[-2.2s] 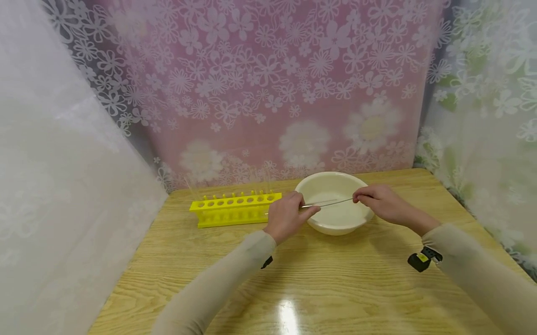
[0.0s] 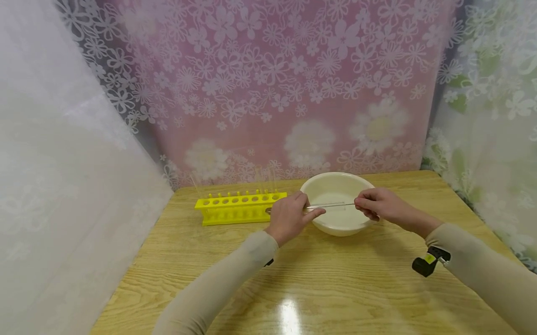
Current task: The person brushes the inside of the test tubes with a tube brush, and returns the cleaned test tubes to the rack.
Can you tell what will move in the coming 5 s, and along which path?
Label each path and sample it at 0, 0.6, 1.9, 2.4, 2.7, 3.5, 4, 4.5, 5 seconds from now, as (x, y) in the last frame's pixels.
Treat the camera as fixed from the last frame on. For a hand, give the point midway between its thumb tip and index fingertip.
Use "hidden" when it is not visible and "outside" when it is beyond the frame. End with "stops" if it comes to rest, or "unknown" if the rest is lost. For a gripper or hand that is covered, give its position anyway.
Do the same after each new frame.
right hand: (360, 206) (358, 205) (358, 203) (361, 209) (359, 206) (361, 208) (353, 205) (356, 209) (353, 216)

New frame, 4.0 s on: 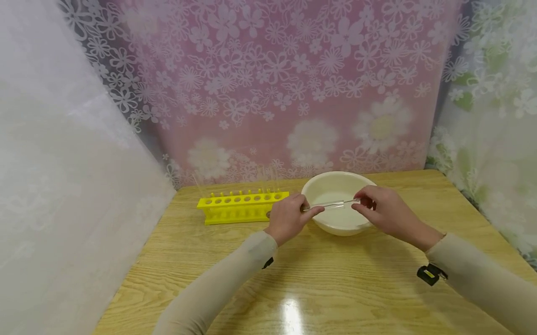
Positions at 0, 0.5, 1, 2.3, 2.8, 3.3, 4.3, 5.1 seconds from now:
wire-handled tube brush: (320, 206) (319, 210) (319, 211) (351, 208) (362, 206) (367, 200) (325, 207) (322, 210)
left hand: (320, 212) (319, 214) (320, 215) (308, 215) (310, 216) (310, 213) (322, 212) (320, 215)
right hand: (356, 205) (359, 209) (356, 216) (388, 207) (402, 203) (409, 197) (363, 208) (361, 211)

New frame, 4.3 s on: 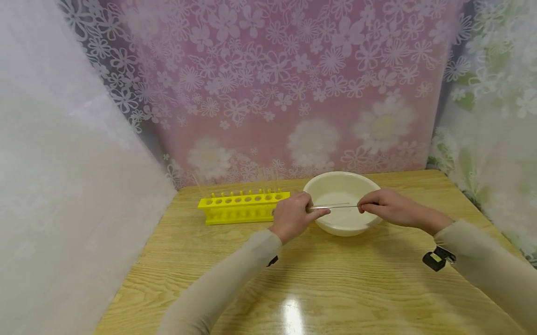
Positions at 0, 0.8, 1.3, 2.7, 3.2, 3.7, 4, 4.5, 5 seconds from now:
wire-handled tube brush: (326, 207) (323, 211) (357, 206) (324, 210) (328, 211) (353, 204) (366, 203) (371, 200) (341, 208)
clear glass test tube: (310, 208) (307, 210) (295, 212) (311, 211) (312, 212) (301, 209) (298, 210) (295, 211) (303, 211)
left hand: (323, 213) (321, 215) (303, 215) (325, 215) (325, 217) (310, 214) (307, 214) (306, 213) (317, 215)
right hand: (364, 208) (362, 212) (396, 203) (362, 212) (366, 212) (392, 202) (409, 199) (414, 195) (380, 205)

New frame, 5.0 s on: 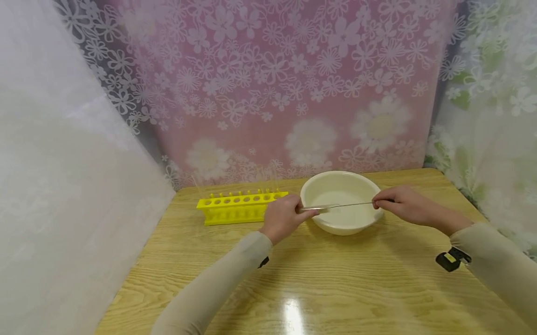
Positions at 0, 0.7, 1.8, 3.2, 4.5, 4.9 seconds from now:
wire-handled tube brush: (339, 207) (320, 211) (352, 201) (355, 203) (385, 194) (383, 196)
clear glass test tube: (301, 210) (303, 212) (293, 209) (294, 210) (278, 208) (284, 203)
left hand: (315, 215) (317, 217) (304, 213) (302, 215) (295, 208) (296, 205)
right hand: (377, 204) (359, 212) (391, 199) (395, 201) (430, 190) (427, 190)

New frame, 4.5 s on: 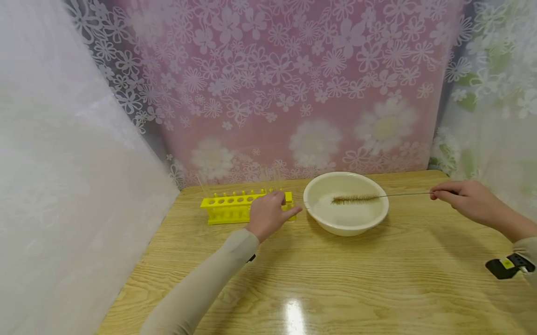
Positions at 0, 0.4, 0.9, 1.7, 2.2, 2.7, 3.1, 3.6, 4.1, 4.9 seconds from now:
wire-handled tube brush: (388, 195) (387, 197) (382, 198) (382, 199) stops
clear glass test tube: (282, 208) (287, 203) (291, 197) (296, 195) (295, 195) (295, 191) (269, 176) (248, 175) (249, 179) (251, 189)
left hand: (298, 208) (299, 205) (301, 202) (305, 200) (304, 200) (302, 198) (278, 181) (255, 173) (261, 173) (265, 186)
right hand: (435, 191) (432, 191) (425, 191) (425, 191) (425, 192) (424, 192) (425, 193) (423, 193) stops

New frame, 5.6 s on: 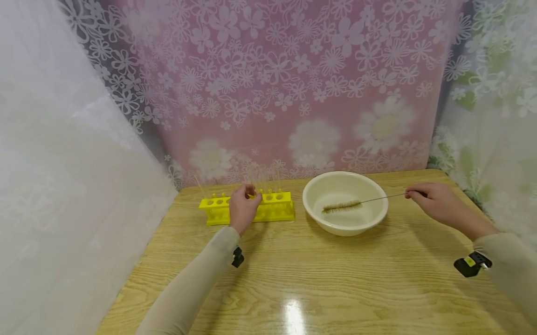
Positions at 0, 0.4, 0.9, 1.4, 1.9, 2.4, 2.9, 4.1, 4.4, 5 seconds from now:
wire-handled tube brush: (373, 200) (371, 203) (368, 205) (366, 205) (366, 206) (365, 206) (366, 202) (374, 191) (377, 189) (384, 188)
clear glass test tube: (206, 195) (206, 195) (206, 195) (206, 195) (206, 193) (206, 192) (206, 191) (224, 174) (252, 184) (283, 207)
left hand: (265, 192) (257, 195) (240, 200) (213, 194) (213, 189) (214, 190) (214, 190) (240, 175) (265, 186) (298, 208)
right hand: (410, 192) (405, 196) (402, 200) (401, 200) (401, 201) (400, 201) (404, 198) (415, 188) (419, 186) (428, 184)

